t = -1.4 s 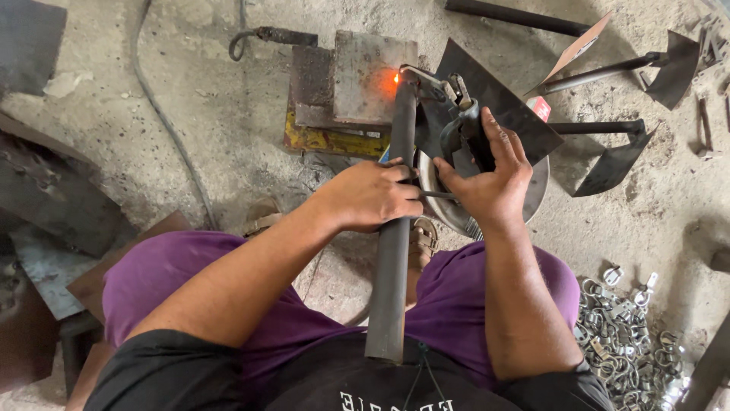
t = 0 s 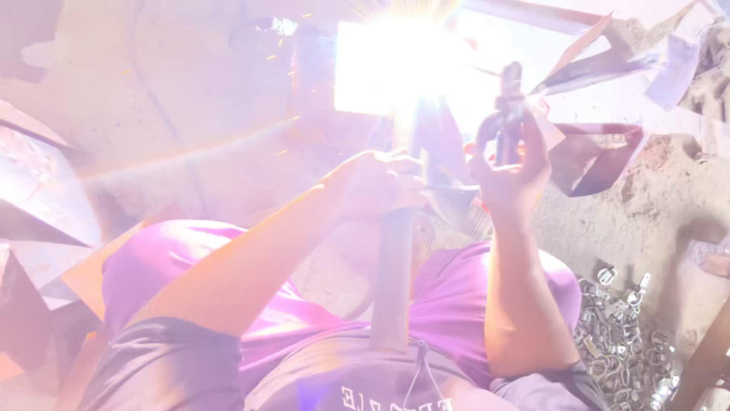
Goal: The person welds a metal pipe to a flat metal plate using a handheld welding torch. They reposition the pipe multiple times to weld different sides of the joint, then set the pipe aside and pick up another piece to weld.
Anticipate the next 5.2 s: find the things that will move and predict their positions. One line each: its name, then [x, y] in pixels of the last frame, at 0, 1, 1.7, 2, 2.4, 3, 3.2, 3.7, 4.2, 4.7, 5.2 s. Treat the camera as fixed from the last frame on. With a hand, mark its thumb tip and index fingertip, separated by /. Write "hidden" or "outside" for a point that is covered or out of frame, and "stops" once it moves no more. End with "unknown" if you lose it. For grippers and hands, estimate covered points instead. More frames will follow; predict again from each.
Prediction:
metal pipe with attached flat plate: [403, 139] [404, 137] [401, 136] [393, 151] [397, 130] [395, 132] [395, 130] [393, 126] [391, 124] stops
black welding electrode holder: [510, 112] [479, 124] [491, 119] [493, 118] [483, 123] [478, 122] [481, 121] [487, 118] [481, 120] [485, 119] [489, 119]
left hand: [404, 201]/[412, 202] [406, 204]/[410, 203] [399, 202]/[411, 196] [395, 199]/[409, 194] [396, 199]/[404, 191] [396, 197]/[406, 190] [394, 196]/[405, 187] [395, 194]/[400, 180] [389, 194]/[399, 175] [392, 199]/[398, 174] [387, 190]/[396, 169]
right hand: [472, 142]/[518, 108] [448, 158]/[493, 111] [456, 151]/[501, 110] [460, 153]/[501, 111] [449, 156]/[498, 112] [447, 155]/[493, 111] [449, 155]/[496, 111] [450, 152]/[495, 113] [447, 153]/[494, 110] [449, 151]/[497, 111] [452, 150]/[498, 112]

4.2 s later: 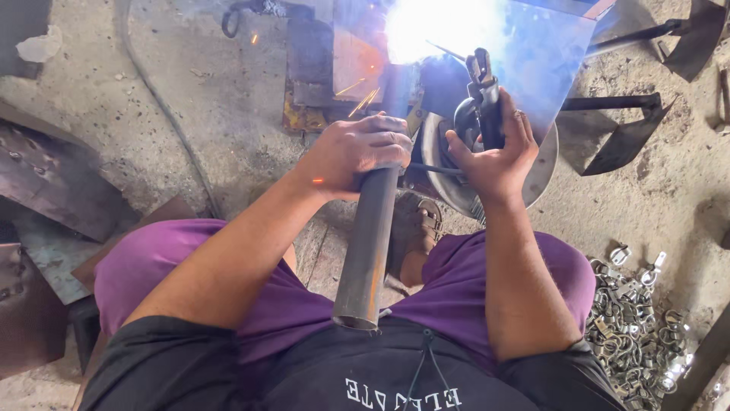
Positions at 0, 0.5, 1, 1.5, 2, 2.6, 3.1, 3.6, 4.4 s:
metal pipe with attached flat plate: [392, 106] [391, 105] [389, 106] [381, 94] [382, 93] [377, 87] [372, 80] [375, 82] [382, 95]
left hand: [392, 180]/[402, 160] [396, 185]/[401, 159] [391, 176]/[398, 153] [383, 164]/[385, 135] [385, 163]/[385, 137] [382, 152]/[381, 130] [376, 134]/[372, 117] [382, 144]/[379, 124] [384, 163]/[386, 139]

